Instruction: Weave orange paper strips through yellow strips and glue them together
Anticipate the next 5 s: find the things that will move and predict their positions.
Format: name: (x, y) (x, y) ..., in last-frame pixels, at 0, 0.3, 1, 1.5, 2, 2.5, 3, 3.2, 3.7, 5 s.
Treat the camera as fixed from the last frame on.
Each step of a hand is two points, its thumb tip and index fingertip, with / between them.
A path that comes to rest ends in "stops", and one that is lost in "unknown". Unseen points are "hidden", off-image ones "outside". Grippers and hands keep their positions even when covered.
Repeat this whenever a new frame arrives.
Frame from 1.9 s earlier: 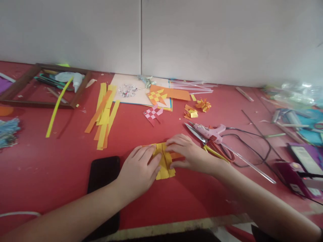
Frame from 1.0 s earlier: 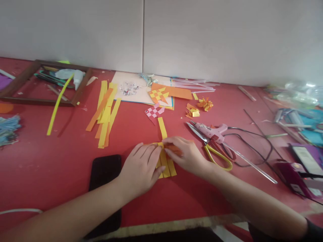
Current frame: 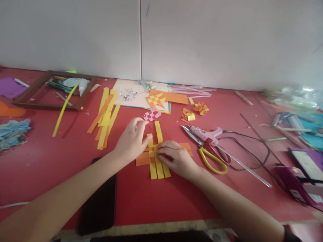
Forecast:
orange paper strip: (185, 146) (185, 146) (185, 146) (172, 146) (171, 145) (172, 143) (172, 144) (171, 144) (173, 141) (159, 143)
left hand: (149, 135)/(150, 127) (145, 139)/(147, 136) (153, 160)/(157, 154) (150, 159)/(157, 154) (149, 161)/(157, 155) (150, 160)/(157, 155) (151, 161)/(158, 155) (151, 161)/(157, 155) (151, 161)/(158, 154) (154, 165)/(158, 156)
right hand: (160, 155)/(156, 155) (160, 155)/(155, 154) (161, 155)/(155, 154) (179, 145)/(179, 143) (180, 142)/(180, 140) (173, 140)/(180, 127) (172, 142)/(180, 121) (172, 142)/(178, 123) (166, 144)/(179, 121) (168, 148)/(159, 134)

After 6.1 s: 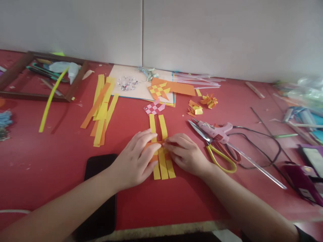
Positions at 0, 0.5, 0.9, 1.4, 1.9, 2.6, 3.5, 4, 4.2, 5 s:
left hand: (154, 159)/(159, 147) (160, 165)/(162, 155) (160, 165)/(160, 157) (155, 157)/(157, 144) (155, 155)/(155, 142) (155, 155)/(157, 145) (154, 155)/(162, 150) (155, 157)/(159, 150) (153, 155)/(155, 151) (155, 159)/(165, 151)
right hand: (172, 149)/(162, 147) (172, 149)/(162, 146) (171, 148)/(161, 147) (172, 148)/(162, 147) (171, 145)/(163, 142) (171, 146)/(164, 146) (175, 144)/(168, 143) (179, 146)/(167, 143) (175, 147)/(167, 144) (172, 148)/(165, 145)

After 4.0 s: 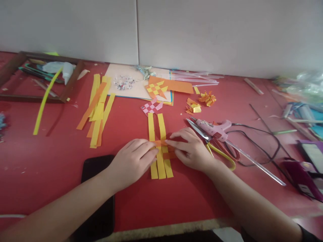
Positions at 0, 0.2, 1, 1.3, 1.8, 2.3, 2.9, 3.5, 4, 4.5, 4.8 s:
orange paper strip: (159, 143) (156, 143) (159, 143) (162, 143) (158, 143) (157, 143) (157, 143) (157, 143) (154, 145) stops
left hand: (153, 157)/(157, 150) (151, 155)/(153, 151) (153, 159)/(163, 151) (157, 161)/(163, 151) (161, 167)/(164, 153) (160, 167)/(163, 155) (160, 167)/(163, 155) (160, 167)/(163, 155) (147, 151)/(143, 149) (145, 149)/(143, 148) (145, 148)/(144, 146)
right hand: (177, 146)/(165, 143) (173, 146)/(165, 143) (170, 147)/(163, 144) (172, 144)/(166, 142) (172, 146)/(163, 144) (176, 148)/(162, 144) (178, 147)/(163, 145) (177, 147)/(163, 145) (168, 150)/(162, 145) (168, 154)/(159, 151) (165, 163)/(155, 159)

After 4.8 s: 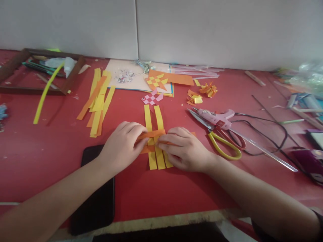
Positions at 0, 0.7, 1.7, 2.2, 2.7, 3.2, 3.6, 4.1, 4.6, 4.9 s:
left hand: (146, 137)/(145, 135) (143, 136)/(145, 134) (142, 137)/(149, 134) (141, 138)/(149, 134) (141, 140)/(149, 134) (146, 142)/(147, 139) (153, 147)/(154, 137) (154, 147)/(156, 136) stops
right hand: (167, 151)/(157, 148) (168, 151)/(157, 147) (169, 139)/(161, 133) (169, 138)/(161, 136) (165, 148)/(158, 142) (162, 151)/(158, 143) (162, 151)/(159, 144) (171, 138)/(163, 135) (174, 139)/(162, 135) (174, 138)/(161, 136)

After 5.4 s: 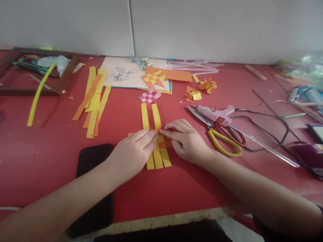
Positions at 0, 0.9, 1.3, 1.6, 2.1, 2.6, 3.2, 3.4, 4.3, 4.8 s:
left hand: (150, 145)/(157, 137) (153, 146)/(158, 137) (152, 145)/(154, 143) (149, 144)/(153, 137) (147, 150)/(149, 133) (147, 149)/(149, 130) (147, 149)/(149, 130) (148, 150)/(149, 129) (148, 145)/(149, 135) (149, 147)/(152, 135)
right hand: (174, 135)/(159, 133) (174, 135)/(162, 138) (161, 147)/(160, 142) (160, 149)/(156, 147) (160, 151)/(155, 144) (159, 151)/(154, 143) (158, 154)/(154, 144) (162, 150)/(157, 139) (166, 146)/(158, 137) (165, 146)/(158, 137)

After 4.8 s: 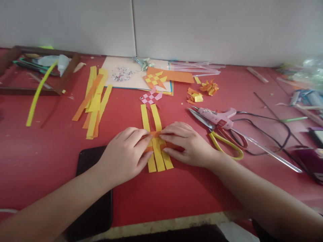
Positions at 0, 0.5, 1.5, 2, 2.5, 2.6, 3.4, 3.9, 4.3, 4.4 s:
orange paper strip: (154, 134) (154, 134) (154, 134) (155, 134) (144, 137) (144, 136) (144, 136) (157, 136) (148, 135) (146, 134)
left hand: (149, 150)/(152, 137) (149, 147)/(153, 137) (147, 145)/(151, 137) (147, 146)/(152, 138) (118, 158)/(113, 142) (114, 163)/(111, 148) (108, 157)/(109, 144) (154, 139)/(151, 139) (159, 150)/(155, 145) (160, 152)/(156, 145)
right hand: (166, 149)/(159, 139) (166, 147)/(159, 139) (166, 143)/(159, 139) (166, 143)/(159, 139) (166, 144)/(159, 140) (166, 144)/(159, 140) (167, 144)/(159, 140) (166, 144)/(159, 140) (168, 142)/(158, 138) (168, 142)/(157, 137)

